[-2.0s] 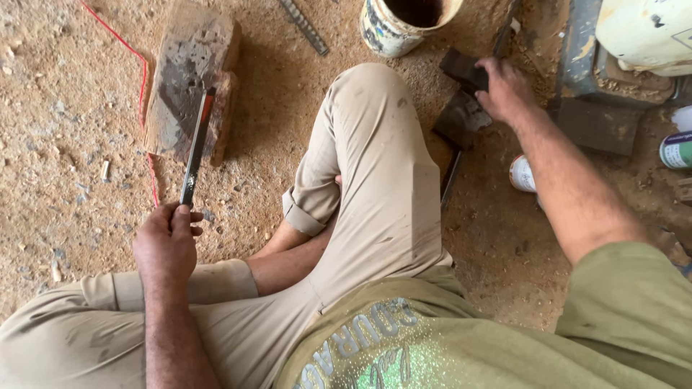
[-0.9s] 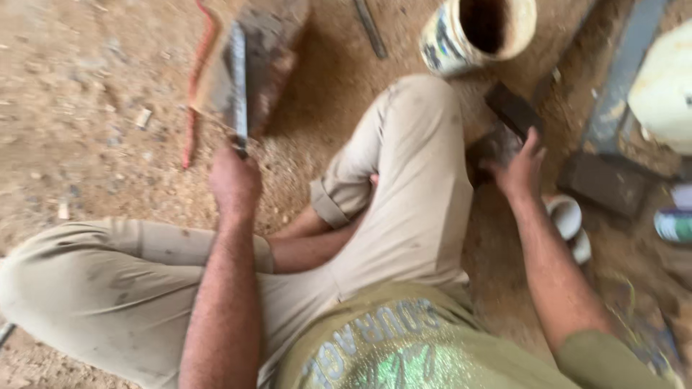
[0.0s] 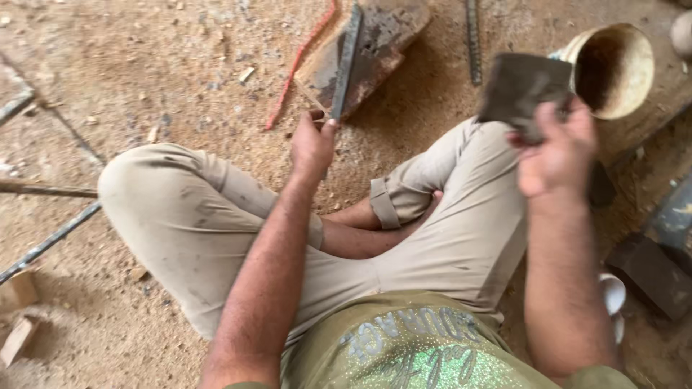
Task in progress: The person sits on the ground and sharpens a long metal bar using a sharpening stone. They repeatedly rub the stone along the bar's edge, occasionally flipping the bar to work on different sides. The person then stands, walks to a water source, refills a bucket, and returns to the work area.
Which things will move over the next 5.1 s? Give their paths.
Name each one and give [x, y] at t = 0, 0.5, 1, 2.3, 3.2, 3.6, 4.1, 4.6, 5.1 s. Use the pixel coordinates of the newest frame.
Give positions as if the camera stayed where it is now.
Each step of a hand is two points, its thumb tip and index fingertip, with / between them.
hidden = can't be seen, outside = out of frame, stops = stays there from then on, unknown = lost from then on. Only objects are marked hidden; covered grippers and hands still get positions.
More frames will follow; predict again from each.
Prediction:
flat gray sharpening stone: [526, 93] [392, 136] [607, 161] hidden hidden hidden hidden hidden hidden
small white printed bucket: [603, 71] [603, 71] [603, 71] [600, 89] hidden hidden outside hidden hidden
left hand: [332, 120]/[319, 114] [369, 129]/[380, 133] [345, 198]/[344, 160] [278, 294]/[270, 282] [268, 298]/[259, 291] [288, 301]/[280, 303] [243, 199]/[219, 192] unknown
right hand: [550, 105]/[561, 90] [416, 164]/[407, 160] [600, 190]/[614, 184] [548, 115]/[561, 115] unknown

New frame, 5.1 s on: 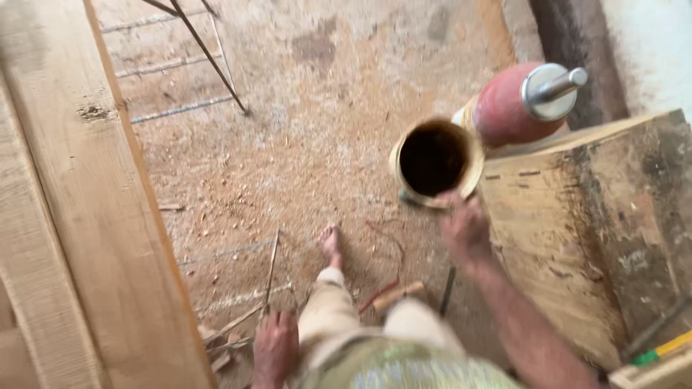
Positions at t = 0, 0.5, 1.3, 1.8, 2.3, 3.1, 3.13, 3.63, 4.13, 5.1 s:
small white printed bucket: [436, 162] outside outside outside outside outside outside outside outside outside
left hand: [293, 320]/[289, 309] [244, 185]/[241, 177] outside outside outside outside outside outside outside outside
right hand: [430, 209]/[439, 199] [412, 60]/[417, 43] outside outside outside outside outside outside outside unknown

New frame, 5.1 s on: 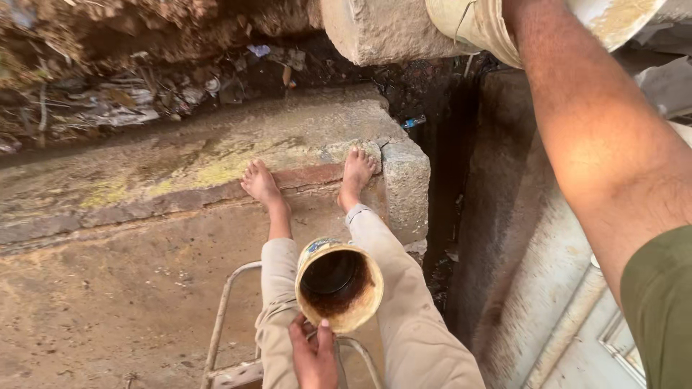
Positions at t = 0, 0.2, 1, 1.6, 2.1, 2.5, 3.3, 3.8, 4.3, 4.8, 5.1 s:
small white printed bucket: [337, 284] [336, 282] [280, 191] [395, 179] [410, 191] [403, 199] [415, 205] [330, 216] [289, 256] outside outside
large stained bucket with blue cup: hidden hidden [547, 97] [513, 327] [531, 346] [538, 382] outside [610, 85] outside outside outside
left hand: [323, 322]/[306, 312] [323, 320]/[306, 311] [272, 241]/[245, 228] [359, 215]/[343, 189] [372, 231]/[353, 196] [366, 233]/[347, 201] [369, 240]/[354, 206] [307, 254]/[282, 232] [273, 299]/[247, 281] outside outside

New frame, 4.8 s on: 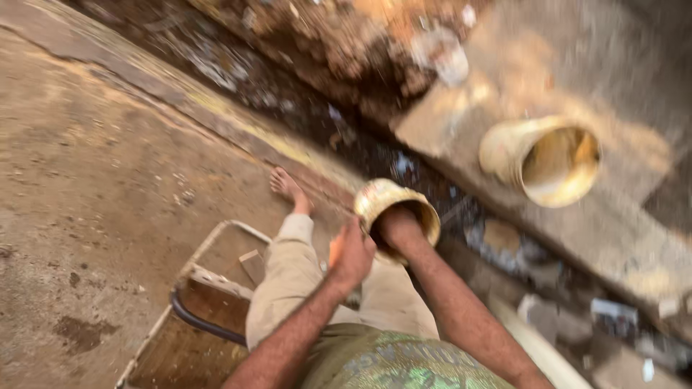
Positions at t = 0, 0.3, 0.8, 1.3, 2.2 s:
small white printed bucket: [397, 219] [321, 224] [121, 187] outside outside
left hand: [368, 237]/[358, 215] [289, 239]/[281, 216] [46, 224]/[25, 205] outside outside
right hand: [379, 233]/[379, 225] [346, 214]/[344, 198] [168, 159]/[184, 144] outside outside

